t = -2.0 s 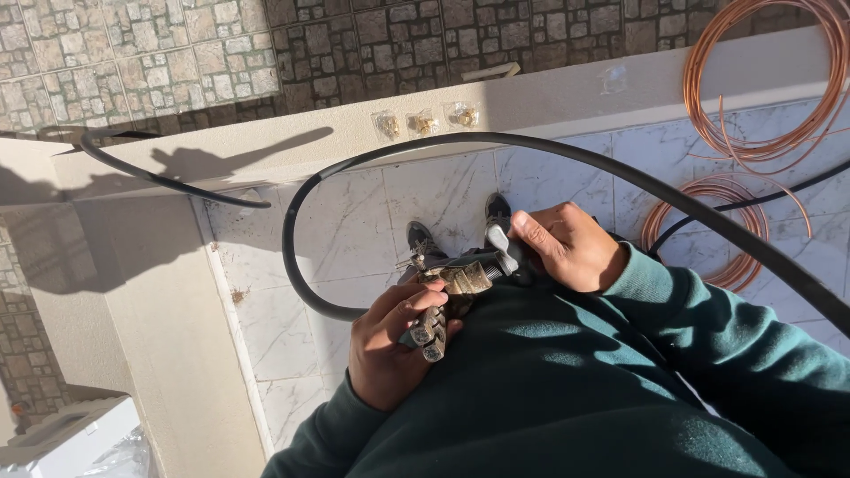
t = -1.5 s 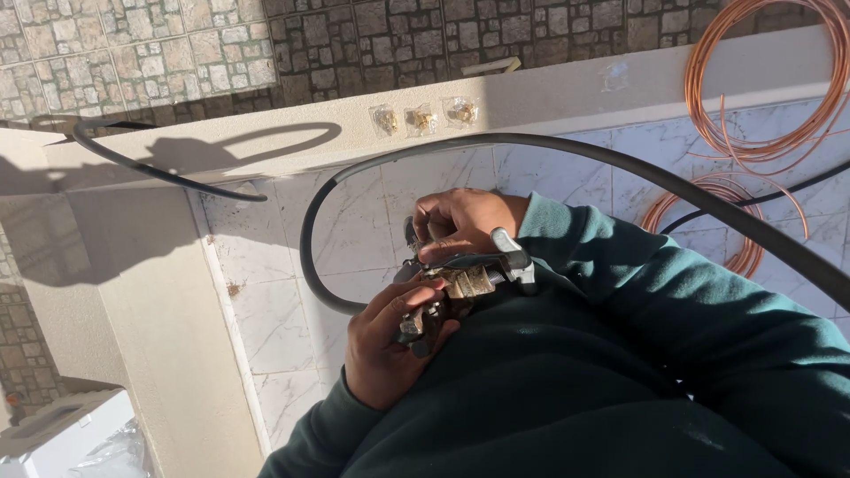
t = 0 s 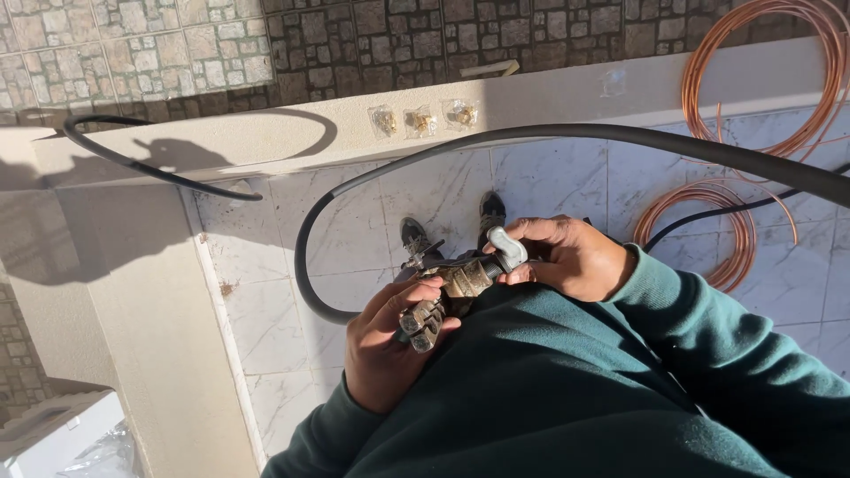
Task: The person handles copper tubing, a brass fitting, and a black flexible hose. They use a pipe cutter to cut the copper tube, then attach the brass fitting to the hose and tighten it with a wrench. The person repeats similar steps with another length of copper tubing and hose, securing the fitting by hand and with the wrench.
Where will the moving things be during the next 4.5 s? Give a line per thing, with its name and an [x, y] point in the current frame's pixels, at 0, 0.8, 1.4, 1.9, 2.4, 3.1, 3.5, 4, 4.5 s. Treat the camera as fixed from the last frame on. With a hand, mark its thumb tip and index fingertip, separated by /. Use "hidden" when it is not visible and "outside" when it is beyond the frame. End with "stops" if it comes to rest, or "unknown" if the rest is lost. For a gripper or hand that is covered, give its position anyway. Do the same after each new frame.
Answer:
metal pipe flaring tool with silver handle: [465, 278] [472, 274] [474, 276] [471, 280] [464, 284] [459, 284] [457, 289] [455, 290] [446, 287]
long black insulated copper tube with brass nuts: [578, 130] [596, 135] [580, 146] [595, 157] [579, 151] [573, 143] [563, 136] [565, 130] [552, 139]
left hand: [457, 325]/[435, 288] [460, 326]/[447, 291] [465, 326]/[455, 293] [462, 327]/[451, 291] [464, 324]/[434, 300] [464, 322]/[432, 307] [462, 323]/[430, 311] [455, 327]/[425, 314] [445, 320]/[420, 297]
right hand: [513, 275]/[494, 252] [529, 271]/[505, 264] [531, 278]/[504, 258] [520, 280]/[494, 260] [516, 283]/[482, 265] [463, 202]/[430, 215] [436, 256]/[414, 260] [425, 280]/[405, 273] [388, 296]/[375, 292]

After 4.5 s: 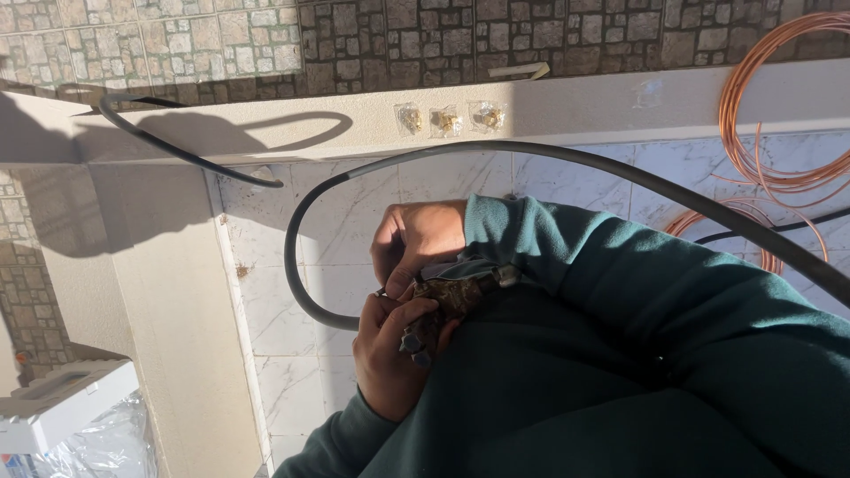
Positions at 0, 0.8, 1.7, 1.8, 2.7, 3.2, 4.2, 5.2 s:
metal pipe flaring tool with silver handle: [454, 293] [456, 299] [448, 318] [448, 307] [416, 367] [408, 380] [463, 365] [437, 327]
long black insulated copper tube with brass nuts: [574, 155] [545, 183] [523, 271] [529, 270] [465, 366] [351, 276] [552, 229] [565, 172]
left hand: [451, 326]/[428, 301] [450, 329]/[421, 300] [403, 356]/[413, 308] [413, 341]/[413, 295] [242, 394]/[362, 324] [312, 433]/[375, 347] [439, 376]/[424, 369] outside/[401, 387]
right hand: [396, 298]/[384, 293] [439, 268]/[460, 274] [437, 279]/[459, 279] [443, 269]/[462, 274] [452, 278]/[433, 289] [381, 301]/[403, 301] [375, 300]/[434, 306] [516, 275]/[491, 253]

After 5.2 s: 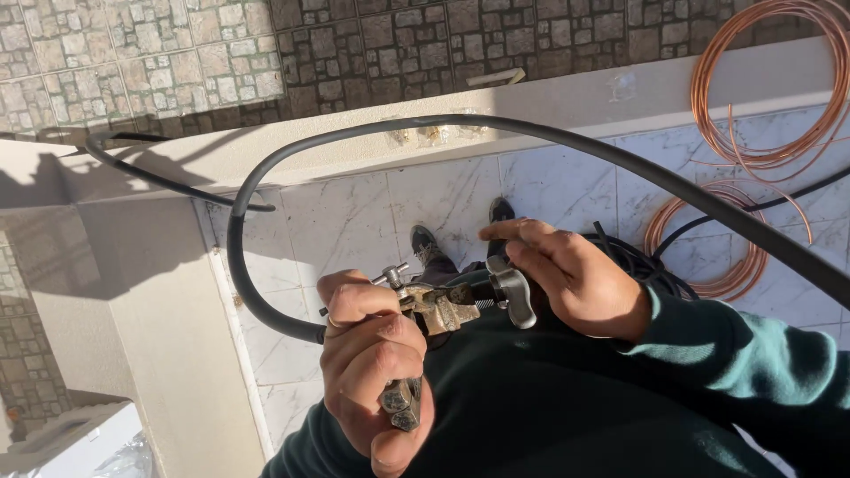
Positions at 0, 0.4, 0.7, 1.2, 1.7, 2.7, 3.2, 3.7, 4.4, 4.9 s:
metal pipe flaring tool with silver handle: [442, 308] [462, 309] [454, 305] [465, 309] [466, 303] [451, 296] [446, 275] [452, 280] [431, 291] [450, 275]
long black insulated copper tube with brass nuts: [558, 135] [583, 135] [580, 136] [595, 142] [585, 141] [607, 183] [601, 171] [591, 200] [599, 257] [571, 225]
left hand: [366, 452]/[412, 369] [382, 420]/[431, 364] [373, 432]/[423, 365] [396, 402]/[424, 343] [402, 431]/[402, 367] [325, 358]/[413, 299] [363, 302]/[403, 292] [385, 299]/[413, 290] [348, 262]/[386, 282] [372, 261]/[399, 280]
right hand: [514, 255]/[488, 237] [532, 259]/[545, 281] [522, 282]/[515, 255] [527, 291]/[522, 262] [548, 278]/[524, 239] [512, 288]/[512, 250] [503, 228]/[509, 270] [499, 235]/[504, 268] [496, 294]/[498, 229] [486, 244]/[473, 207]

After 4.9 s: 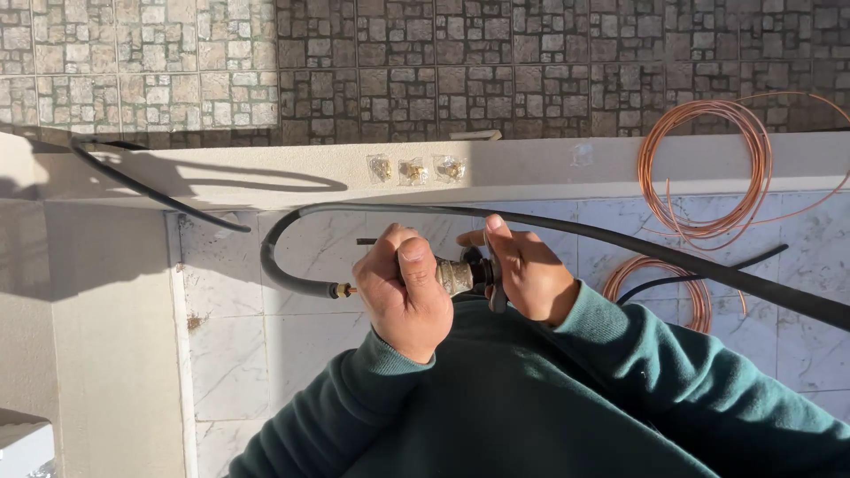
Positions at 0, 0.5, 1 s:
metal pipe flaring tool with silver handle: [454, 276] [432, 303] [420, 305]
long black insulated copper tube with brass nuts: [564, 226] [619, 292] [699, 330]
left hand: [398, 240]/[410, 274] [373, 226]/[394, 271] [351, 217]/[383, 263]
right hand: [487, 254]/[474, 229] [483, 332]/[474, 264] [482, 361]/[466, 279]

